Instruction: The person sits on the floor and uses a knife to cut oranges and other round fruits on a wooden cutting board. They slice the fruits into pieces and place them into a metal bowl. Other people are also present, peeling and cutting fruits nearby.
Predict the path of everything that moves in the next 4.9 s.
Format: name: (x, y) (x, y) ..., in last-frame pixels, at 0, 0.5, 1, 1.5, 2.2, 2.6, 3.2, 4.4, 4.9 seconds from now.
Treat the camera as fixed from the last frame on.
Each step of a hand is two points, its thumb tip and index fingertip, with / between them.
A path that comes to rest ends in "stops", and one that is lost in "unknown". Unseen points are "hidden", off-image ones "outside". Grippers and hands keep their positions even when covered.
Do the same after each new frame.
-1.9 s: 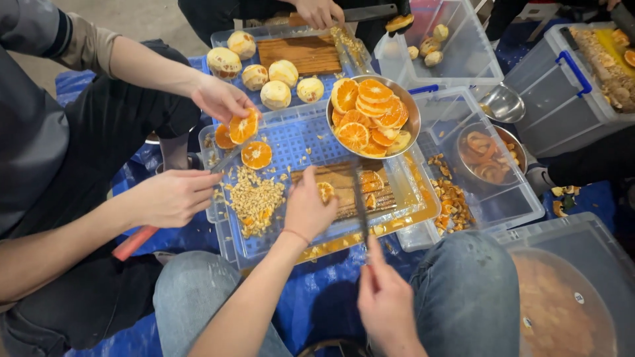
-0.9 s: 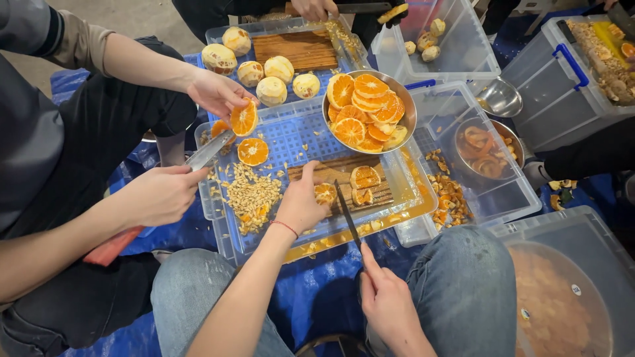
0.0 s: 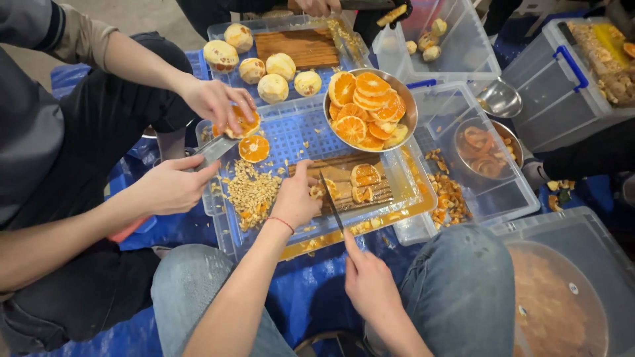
red-handled knife: (337, 218) (341, 220) (335, 221) (321, 225) (342, 215) (327, 218) (341, 214) (332, 218) (331, 222)
orange slice: (325, 189) (321, 190) (327, 190) (343, 186) (343, 186) hidden hidden hidden hidden
stacked orange slices: hidden hidden hidden hidden hidden hidden (362, 92) (316, 186) (316, 188)
left hand: (314, 204)/(312, 164) (319, 206)/(309, 165) (311, 204)/(309, 168) (278, 176)/(266, 144) (328, 156)/(325, 136) (363, 109)/(368, 82) (353, 100)/(364, 66) (313, 204)/(307, 160) (308, 202)/(300, 158)
right hand: (349, 262)/(346, 232) (353, 270)/(351, 239) (349, 266)/(345, 233) (337, 267)/(332, 236) (357, 258)/(353, 231) (332, 243)/(329, 217) (343, 254)/(345, 226) (343, 270)/(341, 237) (342, 275)/(339, 243)

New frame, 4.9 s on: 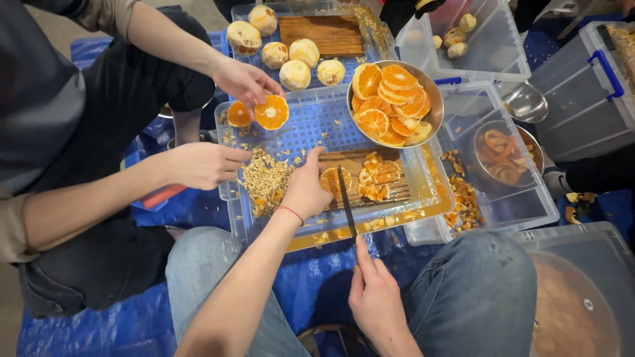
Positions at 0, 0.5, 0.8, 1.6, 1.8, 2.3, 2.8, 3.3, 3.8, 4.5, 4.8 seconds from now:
red-handled knife: (350, 218) (341, 201) (345, 216) (381, 225) (376, 224) (372, 214) (363, 214) (355, 218) (352, 210) (344, 209) (340, 212)
stacked orange slices: (336, 180) (335, 178) (337, 177) (359, 178) (351, 176) (338, 182) (336, 182) (333, 181) (335, 180) stops
left hand: (327, 195)/(322, 149) (326, 188)/(320, 149) (322, 188)/(319, 149) (352, 189)/(348, 148) (333, 187)/(347, 151) (330, 199)/(328, 155) (327, 200)/(329, 152) (333, 199)/(332, 148) (330, 196)/(330, 146) (324, 193)/(323, 148) (324, 187)/(321, 147)
right hand: (358, 273)/(358, 240) (349, 251)/(349, 218) (351, 274)/(354, 238) (383, 277)/(390, 243) (381, 277)/(384, 243) (375, 271)/(380, 237) (371, 267)/(370, 235) (363, 273)/(363, 240) (358, 260)/(359, 226) (350, 259)/(351, 226) (350, 269)/(349, 235)

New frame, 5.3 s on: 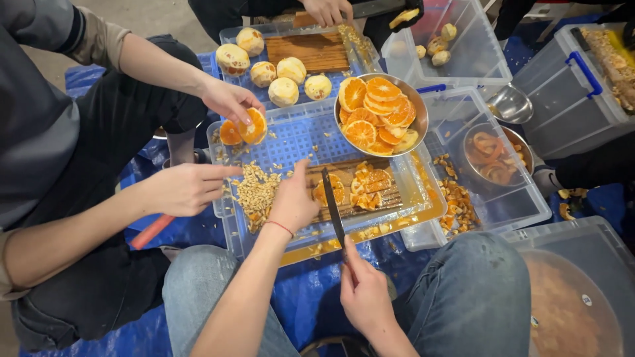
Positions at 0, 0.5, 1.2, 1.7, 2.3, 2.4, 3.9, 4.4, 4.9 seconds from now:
red-handled knife: (337, 222) (350, 226) (363, 231) (412, 219) (436, 276) (432, 273) (392, 257) (377, 262) (375, 262)
stacked orange slices: (330, 189) (359, 191) hidden hidden hidden hidden hidden hidden hidden
left hand: (312, 201)/(307, 161) (309, 188)/(297, 157) (310, 190)/(308, 170) (337, 214)/(348, 193) (336, 236)/(347, 215) (329, 237)/(341, 216) (369, 162)/(360, 136) (403, 102)/(383, 75) (386, 91)/(409, 67)
right hand: (346, 272)/(346, 241) (354, 263)/(356, 231) (378, 271)/(372, 238) (419, 261)/(423, 219) (441, 329)/(446, 288) (437, 325)/(443, 285) (396, 302)/(401, 267) (381, 307)/(386, 275) (379, 308)/(384, 276)

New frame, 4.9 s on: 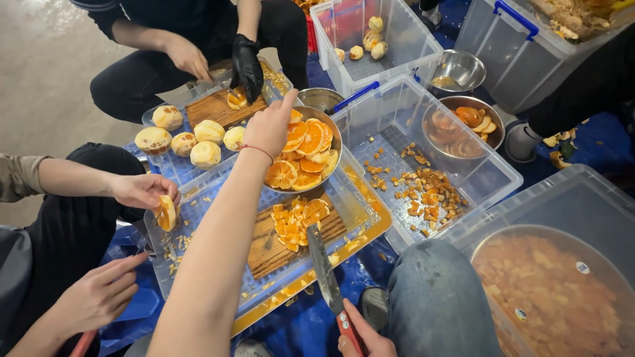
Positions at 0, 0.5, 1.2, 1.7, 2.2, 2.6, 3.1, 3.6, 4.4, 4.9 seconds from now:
red-handled knife: (332, 294) (333, 296) (274, 279) (271, 274) (261, 267) (260, 268) (269, 273) (283, 293) (265, 281) (256, 267)
stacked orange slices: (292, 118) (253, 222) (244, 249) (242, 249) (248, 250) (248, 246) (252, 248) (251, 250) (249, 247) (253, 244)
left hand: (281, 121)/(293, 91) (244, 211)/(221, 181) (254, 265)/(234, 218) (254, 262)/(230, 217) (250, 261)/(230, 219) (250, 261)/(232, 218) (254, 263)/(230, 220) (245, 269)/(235, 219) (244, 261)/(232, 223) (244, 262)/(234, 222)
right hand: (346, 344)/(346, 305) (342, 352)/(348, 306) (300, 336)/(288, 302) (294, 326)/(284, 294) (286, 316)/(276, 283) (283, 310)/(270, 278) (293, 318)/(283, 288) (314, 350)/(302, 313) (291, 340)/(283, 305) (280, 316)/(270, 281)

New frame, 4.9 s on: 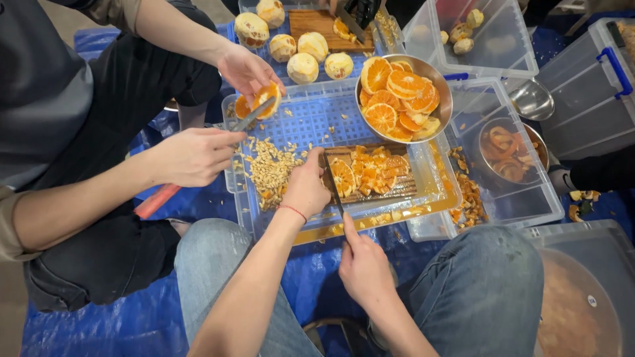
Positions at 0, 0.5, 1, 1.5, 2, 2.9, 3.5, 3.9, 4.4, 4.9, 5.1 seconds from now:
red-handled knife: (337, 198) (385, 234) (373, 238) (362, 226) (361, 215) (351, 207) (349, 199) (344, 216) (341, 205) (342, 206) (358, 216)
left hand: (319, 191)/(323, 151) (349, 201)/(352, 153) (354, 188)/(334, 142) (322, 199)/(334, 148) (337, 194)/(331, 145) (328, 193)/(326, 142) (332, 195)/(325, 144) (327, 192)/(320, 145) stops
right hand: (348, 249)/(346, 216) (386, 284)/(395, 248) (379, 293)/(383, 257) (367, 277)/(370, 244) (371, 267)/(370, 234) (363, 260)/(361, 229) (362, 246)/(358, 213) (359, 267)/(355, 235) (357, 257)/(353, 225) (355, 254)/(350, 222) (366, 264)/(368, 230)

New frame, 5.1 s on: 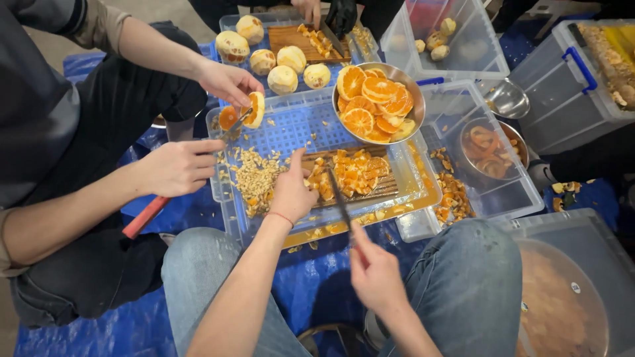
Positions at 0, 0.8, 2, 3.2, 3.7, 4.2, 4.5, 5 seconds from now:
red-handled knife: (343, 212) (416, 214) (418, 219) (506, 182) (511, 176) (508, 205) (537, 183) (482, 147)
wooden cutting board: (347, 177) (347, 177) (351, 182) (467, 156) (467, 141) (460, 154) (395, 193) (331, 177)
pile of chopped orange pieces: (358, 173) (358, 173) (358, 178) (493, 189) stops
left hand: (310, 193)/(304, 151) (313, 206)/(292, 172) (313, 208)/(297, 185) (457, 161)/(423, 142) (456, 150)/(426, 130) (430, 168)/(392, 143) (349, 224)/(321, 202) (296, 207)/(268, 182)
right hand: (354, 257)/(353, 225) (426, 254)/(427, 227) (425, 261)/(423, 232) (519, 199)/(514, 183) (525, 199)/(520, 178) (513, 212)/(511, 203) (540, 199)/(542, 183) (477, 180)/(489, 152)

